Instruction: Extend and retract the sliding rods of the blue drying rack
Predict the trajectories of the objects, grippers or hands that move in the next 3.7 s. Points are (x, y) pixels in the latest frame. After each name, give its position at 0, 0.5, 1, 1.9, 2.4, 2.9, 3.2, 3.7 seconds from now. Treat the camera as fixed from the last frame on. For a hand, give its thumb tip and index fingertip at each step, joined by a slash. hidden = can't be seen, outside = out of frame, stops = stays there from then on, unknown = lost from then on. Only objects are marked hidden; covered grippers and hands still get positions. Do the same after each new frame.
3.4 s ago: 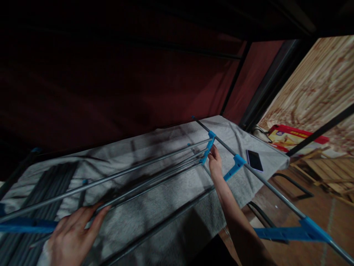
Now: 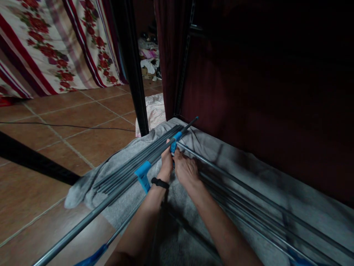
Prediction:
blue and gray drying rack: (232, 180) (232, 180) (231, 180) hidden hidden (242, 183) (241, 184) (236, 180)
gray metal rod: (227, 197) (226, 194) (223, 192) (226, 187) (227, 187) (230, 187) stops
right hand: (177, 157)/(176, 150) (170, 154)/(176, 154) (174, 153)/(175, 154) (176, 155)/(175, 153) (175, 155)/(175, 151) (192, 157)/(190, 150) (194, 156)/(191, 154) (194, 156)/(191, 153)

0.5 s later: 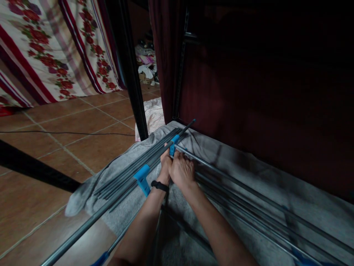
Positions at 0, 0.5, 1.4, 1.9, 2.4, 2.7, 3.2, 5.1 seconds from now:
blue and gray drying rack: (232, 181) (230, 181) hidden hidden (241, 183) (241, 184) (236, 181) (246, 180)
gray metal rod: (227, 196) (224, 193) (226, 188) (228, 188) (232, 188) stops
right hand: (170, 158)/(175, 157) (173, 156)/(174, 157) (176, 158)/(175, 157) (175, 158)/(175, 154) (191, 160)/(189, 152) (193, 158)/(190, 157) (193, 158)/(190, 156) outside

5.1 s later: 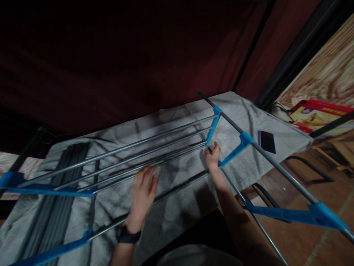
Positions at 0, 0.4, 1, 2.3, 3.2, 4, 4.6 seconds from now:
blue and gray drying rack: (144, 141) (154, 139) (162, 136) (156, 138) (161, 138) (163, 138) (166, 138)
left hand: (154, 179)/(155, 170) (180, 154)/(181, 150) (179, 151)/(180, 146) (180, 162)/(180, 156) (178, 159)/(180, 155) stops
right hand: (207, 152)/(213, 142) (205, 145)/(206, 138) (206, 140)/(205, 139) (207, 149)/(205, 142) (208, 149)/(205, 144) (206, 148)/(205, 144) (204, 146)/(205, 144)

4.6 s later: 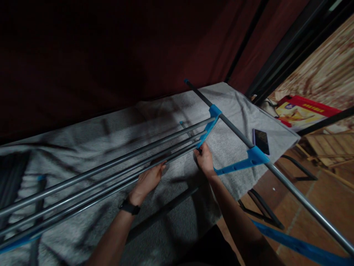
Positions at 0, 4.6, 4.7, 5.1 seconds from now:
blue and gray drying rack: (147, 148) hidden hidden (134, 148)

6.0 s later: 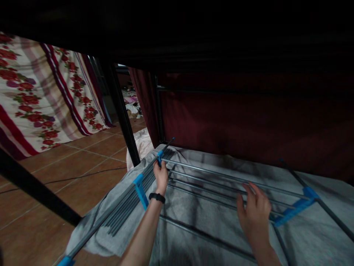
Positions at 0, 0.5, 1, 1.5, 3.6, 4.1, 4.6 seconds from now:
right hand: (240, 197)/(243, 185) (226, 180)/(221, 173) (225, 180)/(223, 174) (225, 179)/(224, 177) (221, 175)/(220, 175) stops

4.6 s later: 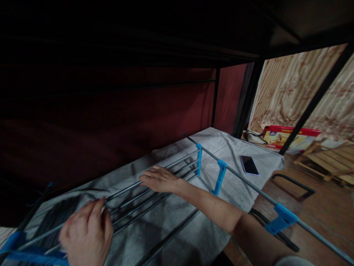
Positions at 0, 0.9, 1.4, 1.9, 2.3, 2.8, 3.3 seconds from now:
blue and gray drying rack: (138, 183) (147, 177) (146, 179) stops
right hand: (142, 187)/(143, 184) (198, 156)/(198, 151) (196, 155)/(195, 153) (197, 154)/(195, 152) (196, 154)/(195, 152) (197, 154)/(195, 153) (196, 154)/(196, 155)

